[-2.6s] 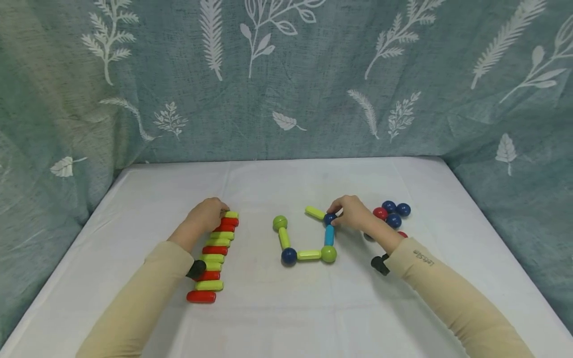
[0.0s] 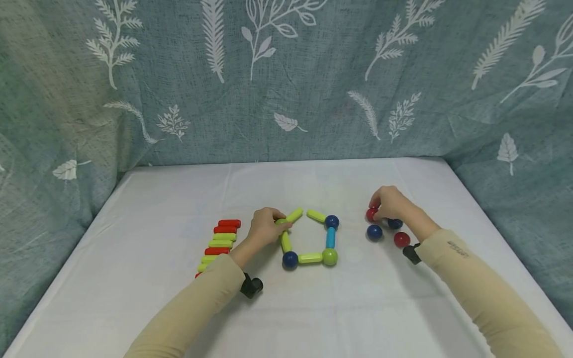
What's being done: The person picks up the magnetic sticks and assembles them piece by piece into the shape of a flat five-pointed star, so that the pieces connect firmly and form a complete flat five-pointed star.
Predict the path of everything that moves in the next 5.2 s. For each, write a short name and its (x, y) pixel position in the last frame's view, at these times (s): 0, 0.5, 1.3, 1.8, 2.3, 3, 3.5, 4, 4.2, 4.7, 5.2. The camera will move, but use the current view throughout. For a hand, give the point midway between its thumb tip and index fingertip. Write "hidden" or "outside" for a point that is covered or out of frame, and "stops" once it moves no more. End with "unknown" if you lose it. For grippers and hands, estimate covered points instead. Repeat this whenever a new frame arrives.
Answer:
yellow-green magnetic stick: (295, 215) (294, 214) (294, 215) (294, 214) (293, 214) (292, 215) (282, 225) stops
red magnetic ball: (372, 214) (333, 205) (303, 205) (303, 205) (303, 204) (301, 205) (286, 210) (280, 215) (281, 215) (286, 215) (287, 216)
left hand: (278, 220) (278, 220) (277, 220) (277, 221) (275, 221) (273, 223) (271, 233) (271, 246) (272, 246) (272, 237) (248, 220)
right hand: (358, 211) (321, 202) (295, 202) (307, 217) (307, 215) (313, 243) (320, 241) (321, 233) (321, 234) (321, 239) (320, 243)

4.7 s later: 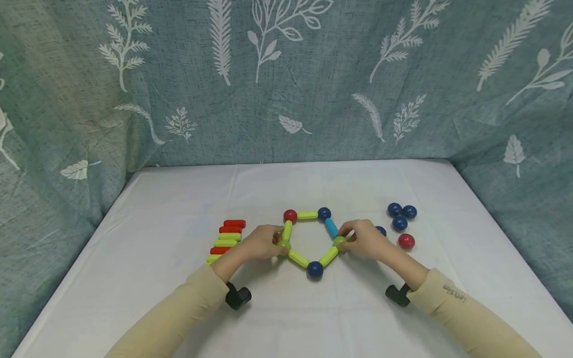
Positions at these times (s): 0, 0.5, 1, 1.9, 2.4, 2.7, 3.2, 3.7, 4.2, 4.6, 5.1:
yellow-green magnetic stick: (287, 231) (286, 230) (286, 230) (286, 230) (286, 230) (286, 230) (284, 238) (293, 249) (298, 252) stops
red magnetic ball: (290, 216) (291, 216) (291, 216) (291, 216) (291, 216) (291, 216) (284, 223) (282, 236) (284, 241) stops
red magnetic stick: (235, 224) (235, 223) (236, 223) (299, 200) (298, 202) (298, 203) (285, 207) hidden hidden hidden (270, 231)
left hand: (277, 238) (253, 220) (222, 219) (282, 202) (283, 205) (284, 205) (276, 221) (273, 236) (275, 241) (276, 241) (254, 223)
right hand: (325, 240) (324, 244) (325, 243) (324, 244) (325, 243) (325, 243) (325, 233) (320, 212) (320, 211) (330, 235) (331, 237)

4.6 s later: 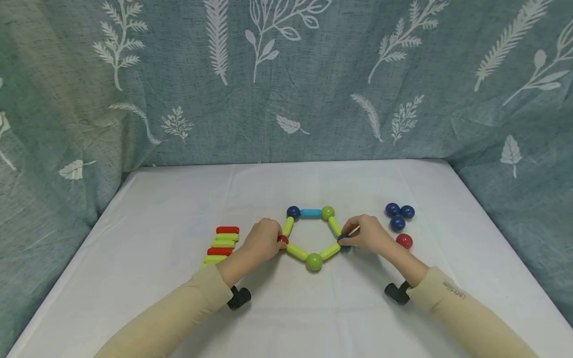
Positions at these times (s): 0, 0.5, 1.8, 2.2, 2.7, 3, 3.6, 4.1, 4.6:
red magnetic stick: (227, 230) hidden (261, 213) (273, 213) (276, 213) stops
left hand: (273, 242) (252, 223) (245, 210) (257, 210) (260, 210) (260, 211) (274, 241) stops

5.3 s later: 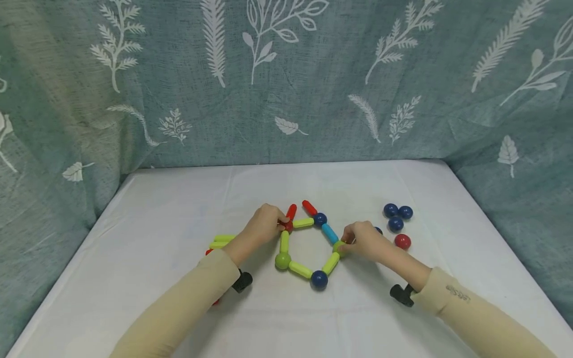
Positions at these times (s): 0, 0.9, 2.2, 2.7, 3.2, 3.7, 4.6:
yellow-green magnetic stick: (285, 242) (285, 238) (285, 238) (285, 238) (285, 238) (285, 238) (292, 256)
red magnetic ball: (288, 226) (291, 224) (291, 224) (291, 224) (291, 223) (291, 224) (286, 238)
red magnetic stick: (291, 212) (298, 210) (298, 210) (298, 210) (298, 210) (298, 210) (282, 221)
red magnetic stick: (310, 208) (316, 209) (316, 209) (316, 209) (316, 209) (316, 209) (295, 213)
dark blue magnetic ball: (378, 232) hidden (327, 196) (309, 197) (306, 197) (306, 198) (279, 208)
left hand: (276, 223) (278, 221) (278, 221) (278, 220) (278, 219) (277, 220) (276, 239)
right hand: (327, 246) (340, 238) (317, 196) (299, 196) (297, 197) (319, 217) (333, 229)

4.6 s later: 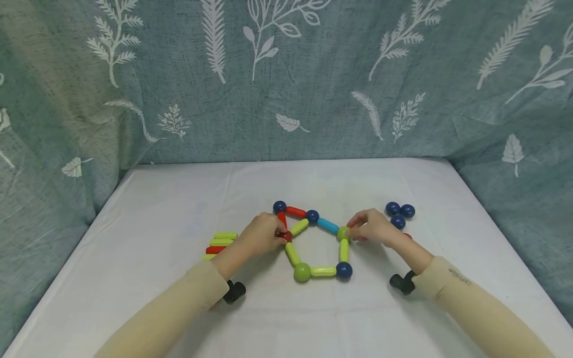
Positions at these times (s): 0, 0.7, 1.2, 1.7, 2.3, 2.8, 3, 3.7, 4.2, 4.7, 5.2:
red magnetic stick: (282, 220) hidden hidden (273, 231) stops
red magnetic stick: (295, 212) (281, 215) stops
dark blue magnetic ball: (279, 207) (264, 216) (262, 218) stops
yellow-green magnetic stick: (226, 236) (226, 236) (226, 236) (225, 234) (225, 232) (277, 195) (296, 194) (304, 200) stops
left hand: (276, 237) (276, 242) (275, 243) (239, 225) (214, 228) (264, 196) (282, 198) (291, 204) (262, 211) (258, 213) (258, 215)
right hand: (334, 228) (323, 212) (322, 210) (323, 210) (322, 210) (322, 210) (322, 210) (323, 211) (324, 211) (328, 215) (339, 239)

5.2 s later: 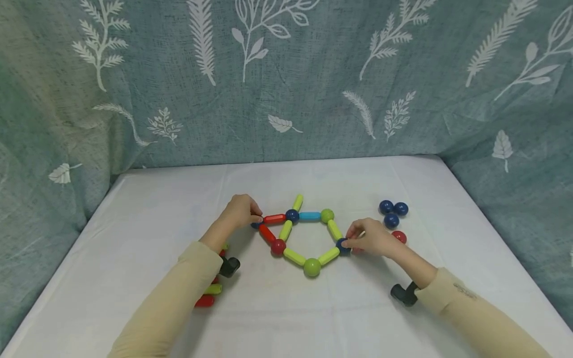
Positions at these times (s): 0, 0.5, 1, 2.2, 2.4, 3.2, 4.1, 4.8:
yellow-green magnetic stick: (295, 258) (319, 258) (326, 252) stops
red magnetic ball: (278, 247) (298, 263) (310, 265) stops
red magnetic stick: (267, 234) (278, 262) (292, 273) stops
red magnetic stick: (275, 219) (271, 244) (276, 260) stops
dark blue magnetic ball: (256, 223) (259, 262) (273, 284) (272, 283) stops
yellow-green magnetic stick: (298, 202) (276, 216) (266, 232) stops
yellow-green magnetic stick: (215, 246) (215, 246) (215, 246) (216, 245) (218, 241) (271, 213) (275, 214) (276, 213)
left hand: (252, 217) (253, 255) (265, 276) (203, 244) (206, 241) (256, 212) (263, 232) (261, 281)
right hand: (333, 239) (328, 215) (314, 205) stops

